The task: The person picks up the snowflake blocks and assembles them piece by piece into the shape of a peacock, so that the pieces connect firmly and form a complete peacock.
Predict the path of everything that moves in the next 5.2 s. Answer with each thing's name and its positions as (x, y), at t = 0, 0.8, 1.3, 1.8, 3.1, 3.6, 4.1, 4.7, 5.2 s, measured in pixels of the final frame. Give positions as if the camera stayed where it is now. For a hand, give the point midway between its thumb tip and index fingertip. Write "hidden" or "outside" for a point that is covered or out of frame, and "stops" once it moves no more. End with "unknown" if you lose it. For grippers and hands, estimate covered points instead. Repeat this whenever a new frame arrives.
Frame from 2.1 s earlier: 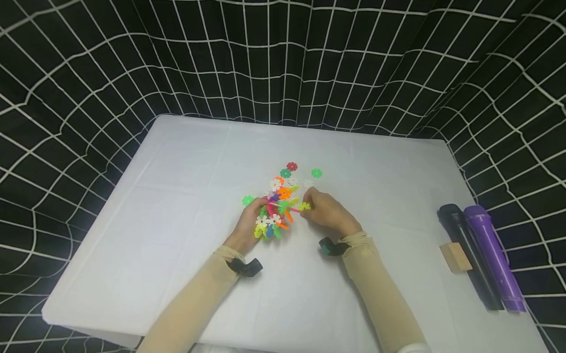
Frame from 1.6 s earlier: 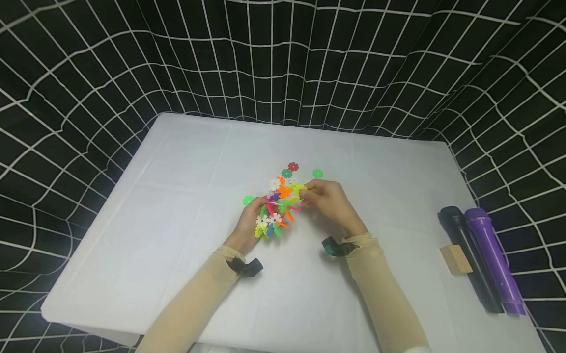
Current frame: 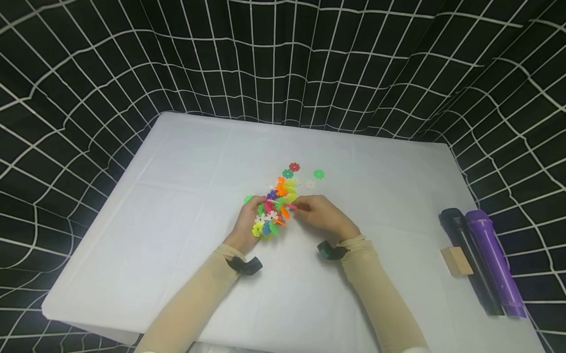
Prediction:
multicolored snowflake block peacock assembly: (274, 210) (272, 210) (280, 217) stops
yellow snowflake block: (291, 184) (288, 183) (302, 196) (306, 206) stops
yellow snowflake block: hidden hidden (309, 188) (302, 195) stops
left hand: (273, 196) (276, 195) (282, 203) (285, 207) (282, 203) (284, 205) stops
right hand: (297, 211) (285, 220) (311, 192) (306, 195) (305, 199) (304, 198) (307, 197) (316, 192) (318, 192)

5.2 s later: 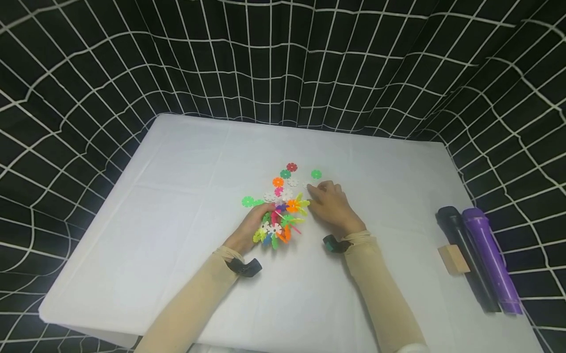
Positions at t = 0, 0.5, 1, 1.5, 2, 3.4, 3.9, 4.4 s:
white snowflake block: (309, 184) (309, 184) (307, 188) (310, 186) (302, 192) (295, 197) (299, 199) (300, 201)
right hand: (316, 192) (315, 193) (313, 202) (314, 190) (308, 193) (303, 198) (307, 200) (310, 204)

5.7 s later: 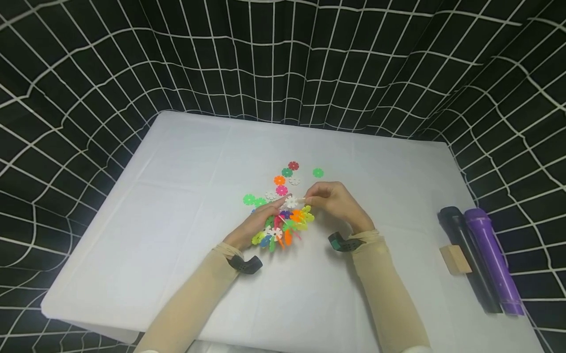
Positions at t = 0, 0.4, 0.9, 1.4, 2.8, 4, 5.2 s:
light green snowflake block: (317, 173) (317, 173) (317, 173) (317, 173) (305, 194) stops
right hand: (311, 202) (310, 202) (313, 200) (327, 177) (310, 195) (306, 197) (301, 186)

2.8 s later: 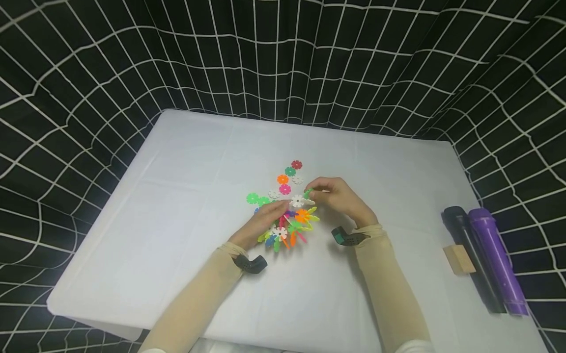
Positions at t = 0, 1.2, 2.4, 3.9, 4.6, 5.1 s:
light green snowflake block: (309, 193) (306, 195) (306, 195) (307, 197) (310, 205) (309, 201)
white snowflake block: (297, 179) (297, 179) (299, 182) (300, 193) (305, 199) (301, 197)
right hand: (313, 194) (310, 196) (305, 185) (306, 193) (310, 201) (306, 197)

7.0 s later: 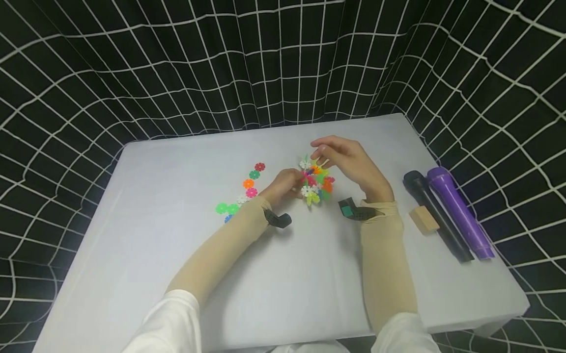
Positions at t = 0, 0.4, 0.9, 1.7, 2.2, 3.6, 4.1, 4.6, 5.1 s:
light green snowflake block: (233, 209) (233, 209) (233, 209) (233, 209) (228, 200) (234, 187) (232, 185) (231, 182) (220, 176)
dark green snowflake block: hidden hidden hidden hidden (249, 205) (245, 181) (242, 182) (241, 178) (232, 172)
left hand: (309, 179) (308, 181) (279, 177) (235, 205) (235, 204) (241, 190) (238, 187) (235, 183) (226, 179)
right hand: (320, 147) (321, 146) (309, 148) (253, 210) (254, 208) (245, 182) (246, 185) (245, 183) (236, 221)

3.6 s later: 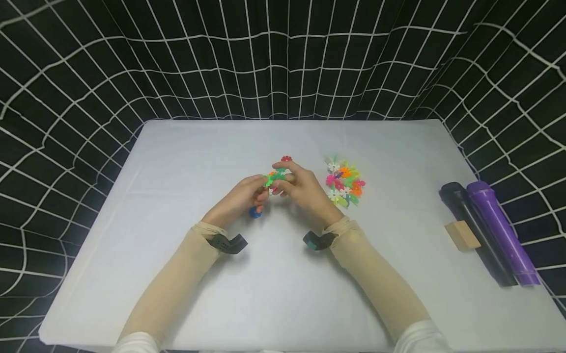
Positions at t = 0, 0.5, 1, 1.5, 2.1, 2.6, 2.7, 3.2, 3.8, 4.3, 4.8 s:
light green snowflake block: (270, 180) (268, 178) (267, 175) (257, 168) stops
dark green snowflake block: (279, 176) (276, 176) (275, 172) (268, 164) (266, 160) (265, 157) (265, 156) (264, 155) (263, 157) stops
blue snowflake block: (255, 212) (255, 212) (255, 212) (255, 212) (265, 217) (273, 188) (272, 178) (269, 172) (269, 173) (266, 177) (264, 177)
left hand: (274, 184) (271, 181) (270, 177) (261, 171) stops
right hand: (279, 176) (280, 180) (279, 178) (264, 216) (271, 221) (275, 191) (278, 180) (278, 177) (278, 178) (274, 179) (279, 191)

